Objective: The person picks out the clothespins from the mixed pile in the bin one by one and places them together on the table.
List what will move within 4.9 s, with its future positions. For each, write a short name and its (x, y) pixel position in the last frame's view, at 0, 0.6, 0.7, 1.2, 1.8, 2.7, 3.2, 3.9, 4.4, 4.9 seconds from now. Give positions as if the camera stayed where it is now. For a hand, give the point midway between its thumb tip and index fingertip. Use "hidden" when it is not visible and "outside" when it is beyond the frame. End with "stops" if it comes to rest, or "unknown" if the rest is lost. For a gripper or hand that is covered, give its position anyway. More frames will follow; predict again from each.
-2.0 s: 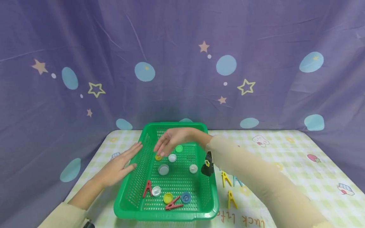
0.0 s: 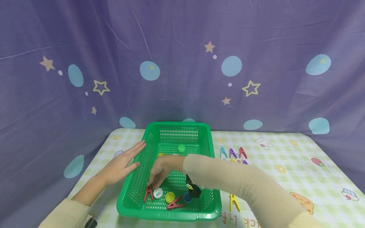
red clothespin: (149, 193) (142, 202) (142, 203) (143, 199) (150, 181) (190, 168) (211, 169) (239, 183) (245, 197) (245, 200)
right hand: (144, 186) (137, 197) (138, 197) (137, 193) (143, 176) (183, 161) (205, 165) (231, 177) (236, 189) (238, 192)

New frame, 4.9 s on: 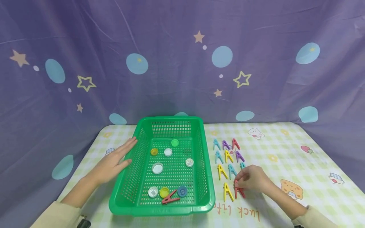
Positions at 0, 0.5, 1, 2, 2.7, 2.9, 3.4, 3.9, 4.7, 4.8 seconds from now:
red clothespin: (169, 198) (169, 198) (169, 198) (169, 198) (169, 198) (169, 198) (170, 199) (170, 188) (170, 172) (171, 174)
yellow bottle cap: (164, 192) (164, 192) (164, 192) (164, 192) (167, 187) (168, 180) (163, 175) stops
right hand: (231, 183) (225, 165) (205, 150) (155, 188) (155, 189) (156, 182) (158, 199) (160, 193) (161, 171) (162, 173)

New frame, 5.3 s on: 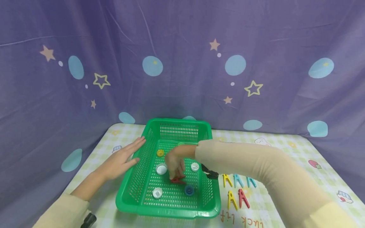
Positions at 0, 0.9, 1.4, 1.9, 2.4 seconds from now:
red clothespin: (177, 181) (180, 184) (184, 182) (186, 179) hidden
right hand: (170, 178) (172, 187) (179, 184) (183, 179) unknown

